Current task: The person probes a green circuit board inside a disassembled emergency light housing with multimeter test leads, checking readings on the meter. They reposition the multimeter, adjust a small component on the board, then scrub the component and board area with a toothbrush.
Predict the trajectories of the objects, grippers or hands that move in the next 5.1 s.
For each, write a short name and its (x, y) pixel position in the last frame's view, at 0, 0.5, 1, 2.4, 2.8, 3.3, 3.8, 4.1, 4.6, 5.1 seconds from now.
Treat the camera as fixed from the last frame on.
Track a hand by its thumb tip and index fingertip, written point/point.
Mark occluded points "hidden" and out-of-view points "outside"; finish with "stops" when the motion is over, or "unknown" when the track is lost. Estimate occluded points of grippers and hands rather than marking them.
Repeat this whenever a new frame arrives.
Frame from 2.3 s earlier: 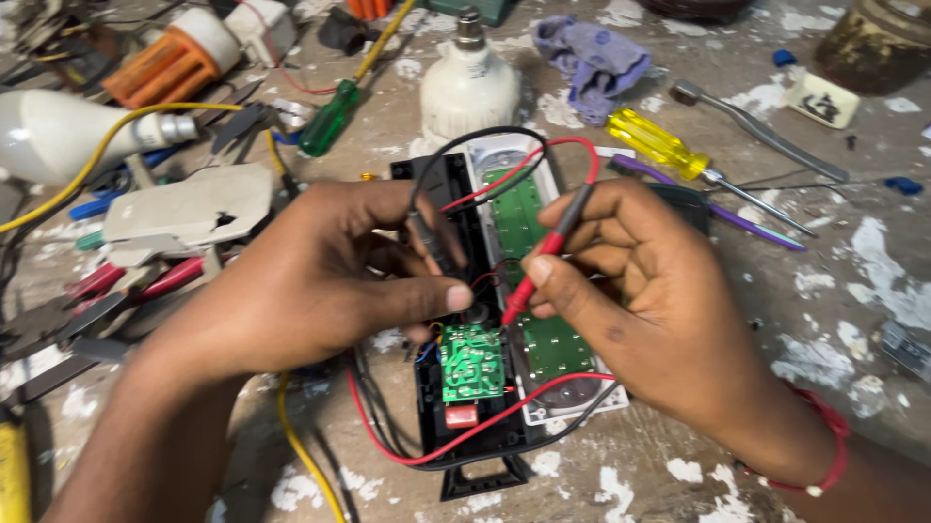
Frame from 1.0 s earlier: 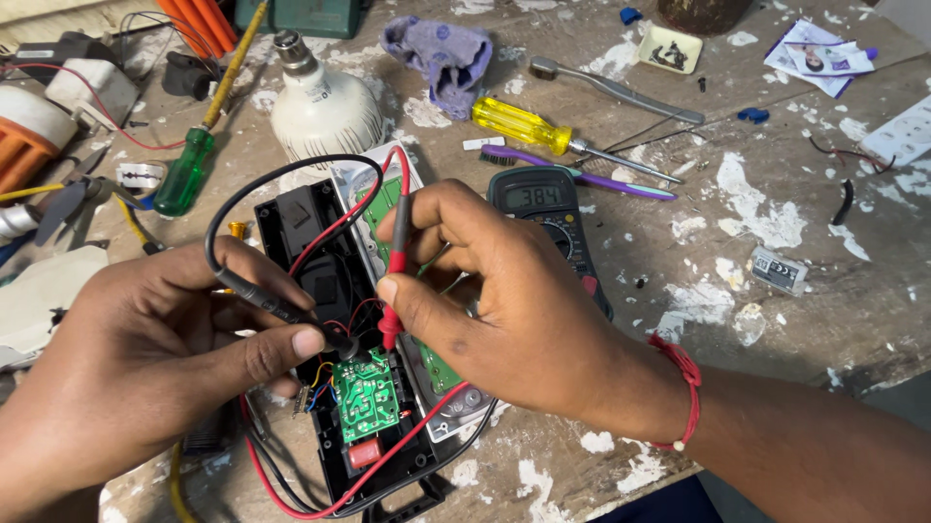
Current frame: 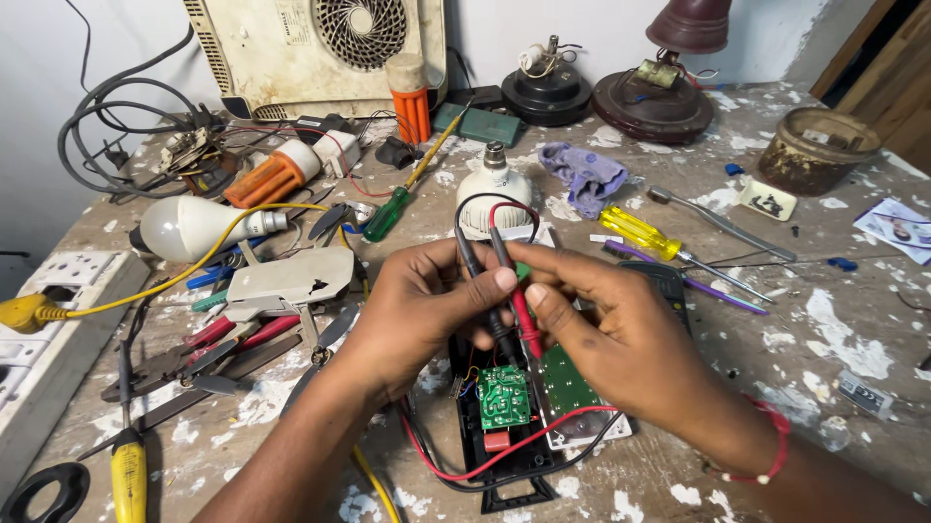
red multimeter test probe: (516, 295) (448, 249) (417, 237) (433, 238) (436, 239) (436, 246) (443, 248) (480, 253) (541, 259) (523, 295)
black multimeter test probe: (484, 293) (421, 257) (390, 246) (410, 248) (412, 253) (407, 249) (416, 255) (445, 258) (430, 234) (450, 239)
dark green digital multimeter: (658, 302) (657, 338) (657, 325) (562, 240) (557, 246) (555, 250) (559, 237) stops
left hand: (504, 277)/(508, 281) (436, 225)/(439, 231) (396, 211)/(400, 227) (425, 222)/(429, 231) (428, 223)/(429, 231) (425, 226)/(428, 232) (430, 230)/(435, 237) (464, 245)/(467, 251) (449, 238)/(457, 229) (460, 245)/(456, 243)
right hand: (531, 298)/(510, 255) (649, 326)/(707, 293) (629, 313)/(635, 301) (545, 207)/(543, 210) (539, 213)/(537, 214) (548, 214)/(544, 222) (556, 166)/(562, 160) (483, 287)/(478, 286) (533, 264)/(530, 261) (524, 319)/(513, 282)

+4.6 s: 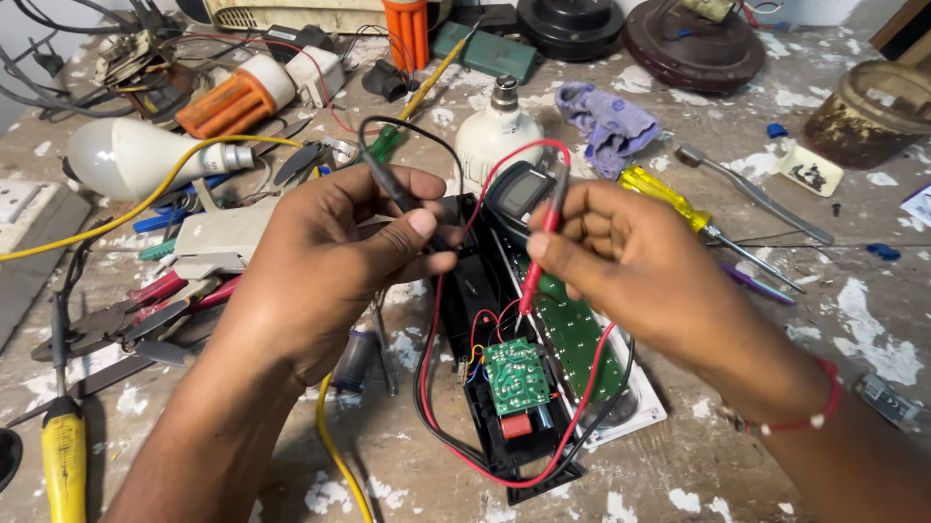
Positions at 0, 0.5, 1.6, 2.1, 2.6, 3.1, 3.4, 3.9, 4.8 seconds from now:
red multimeter test probe: (544, 240) (518, 287) (563, 283) (566, 295) (566, 297) (560, 300) (561, 301) (559, 301) (553, 304)
black multimeter test probe: (407, 203) (433, 210) (379, 370) (430, 385) (436, 387) (430, 387) (435, 388) (433, 389) (424, 392)
left hand: (431, 210)/(442, 198) (445, 219)/(440, 215) (400, 376)/(376, 341) (456, 405)/(448, 377) (463, 406)/(453, 375) (457, 399)/(447, 371) (459, 403)/(449, 375) (459, 402)/(449, 375) (448, 408)/(442, 380)
right hand: (534, 247)/(530, 241) (518, 318)/(507, 269) (559, 306)/(546, 255) (558, 312)/(552, 289) (556, 317)/(553, 297) (551, 320)/(546, 296) stops

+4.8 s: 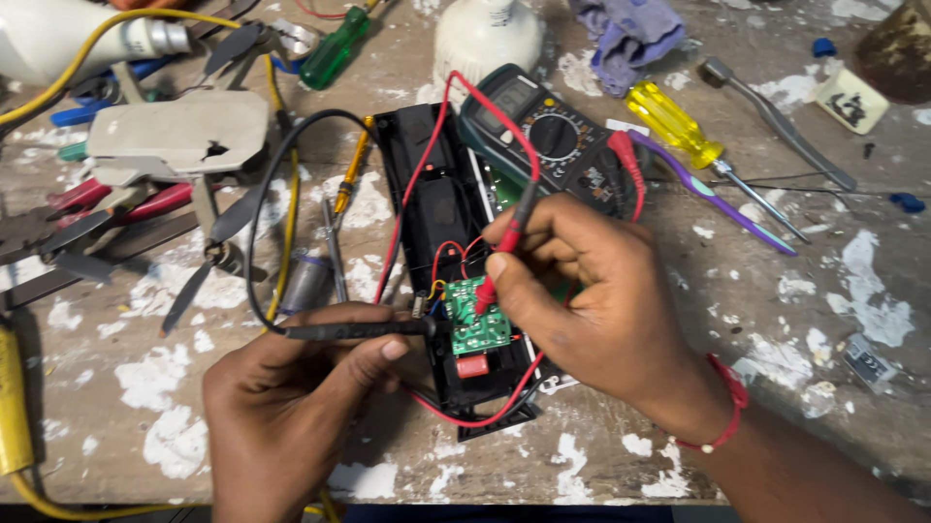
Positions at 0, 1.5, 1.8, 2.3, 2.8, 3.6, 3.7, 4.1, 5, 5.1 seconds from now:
red multimeter test probe: (506, 247) (515, 244) (516, 245) (519, 245) (539, 225) (513, 218) (503, 218) (497, 212) (519, 214) (521, 216)
black multimeter test probe: (364, 330) (344, 325) (344, 324) (347, 318) (328, 282) (404, 172) (395, 171) (361, 188) (387, 209) (391, 215)
left hand: (388, 348)/(385, 318) (373, 341)/(362, 311) (374, 341)/(364, 312) (374, 339)/(364, 306) (333, 288)/(343, 267) (413, 189)/(390, 197) (405, 193)/(382, 201) (376, 209)/(375, 199) (403, 235)/(379, 238) (409, 242)/(388, 240)
right hand: (497, 266)/(496, 243) (496, 272)/(513, 260) (502, 271)/(516, 258) (505, 268)/(516, 252) (526, 246)/(519, 218) (504, 242)/(505, 182) (496, 243)/(503, 184) (489, 245)/(497, 180) (512, 238)/(514, 200) (514, 244)/(516, 208)

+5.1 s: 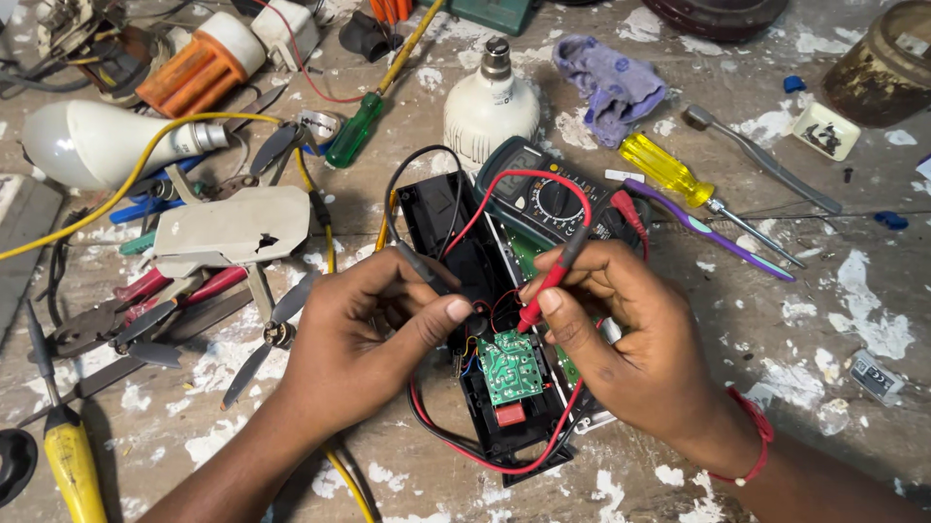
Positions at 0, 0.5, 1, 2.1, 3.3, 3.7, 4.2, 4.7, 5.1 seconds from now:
red multimeter test probe: (554, 278) (547, 283) (547, 283) (542, 286) (536, 288) (538, 287) (539, 284) (535, 294) (551, 277)
left hand: (458, 309)/(438, 308) (465, 317)/(449, 306) (469, 319)/(452, 310) (460, 317)/(443, 316) (441, 324)/(436, 309) (448, 322)/(436, 319) (456, 319)/(442, 313) (459, 315)/(446, 312) (445, 299)/(430, 294)
right hand: (551, 303)/(548, 270) (543, 305)/(544, 279) (543, 302)/(544, 276) (537, 303)/(536, 275) (532, 308)/(535, 284) (534, 306)/(538, 292) (535, 304)/(533, 279) (531, 315)/(532, 278) (549, 304)/(564, 231)

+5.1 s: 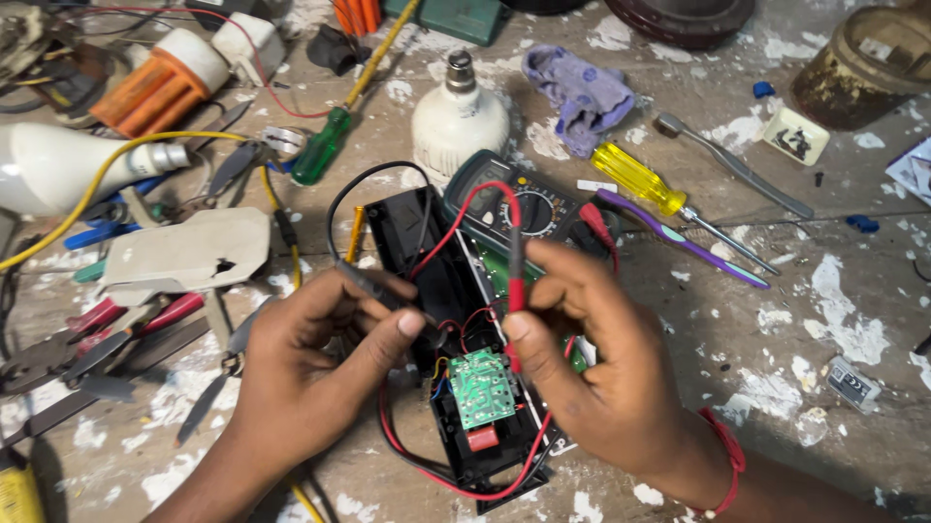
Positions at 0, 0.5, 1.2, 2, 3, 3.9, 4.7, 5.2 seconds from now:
red multimeter test probe: (516, 298) (541, 280) (496, 299) (497, 300) (489, 306) (482, 311) (488, 308) (490, 307)
black multimeter test probe: (390, 299) (360, 288) (390, 310) (400, 317) (396, 318) (383, 320) (393, 317) (402, 319)
left hand: (411, 323)/(397, 317) (372, 298)/(376, 272) (412, 344)/(382, 345) (420, 343)/(389, 340) (416, 343)/(393, 340) (402, 347)/(386, 337) (412, 342)/(393, 337) (416, 342)/(393, 342)
right hand: (516, 326)/(529, 249) (543, 300)/(573, 219) (490, 325)/(511, 255) (489, 329)/(507, 266) (482, 335)/(497, 274) (474, 335)/(488, 277) (481, 334)/(499, 274) (486, 333)/(500, 274)

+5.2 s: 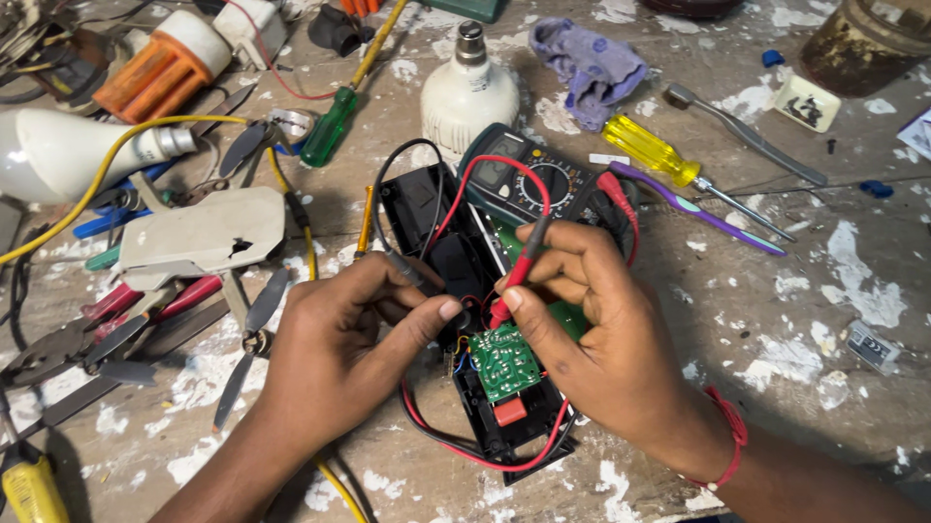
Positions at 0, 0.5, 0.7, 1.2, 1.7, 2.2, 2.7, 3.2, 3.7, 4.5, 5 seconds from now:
red multimeter test probe: (518, 273) (535, 267) (560, 258) (546, 254) (542, 258) (540, 258) (538, 261) (533, 264) (531, 267) (556, 254) (555, 256)
left hand: (445, 311)/(421, 312) (449, 307)/(408, 318) (444, 304)/(399, 317) (451, 304)/(414, 301) (457, 303)/(417, 307) (456, 307)/(420, 309) (456, 308)/(416, 311) (453, 310)/(422, 314) (454, 309)/(423, 312) (457, 311)/(426, 310) (460, 315)/(438, 307)
right hand: (514, 300)/(528, 239) (532, 290)/(546, 229) (552, 279)/(572, 214) (540, 279)/(557, 217) (536, 283)/(554, 220) (533, 284)/(550, 222) (532, 285)/(549, 226) (527, 290)/(543, 232) (527, 291)/(543, 232) (547, 277)/(569, 215) (545, 278)/(567, 217)

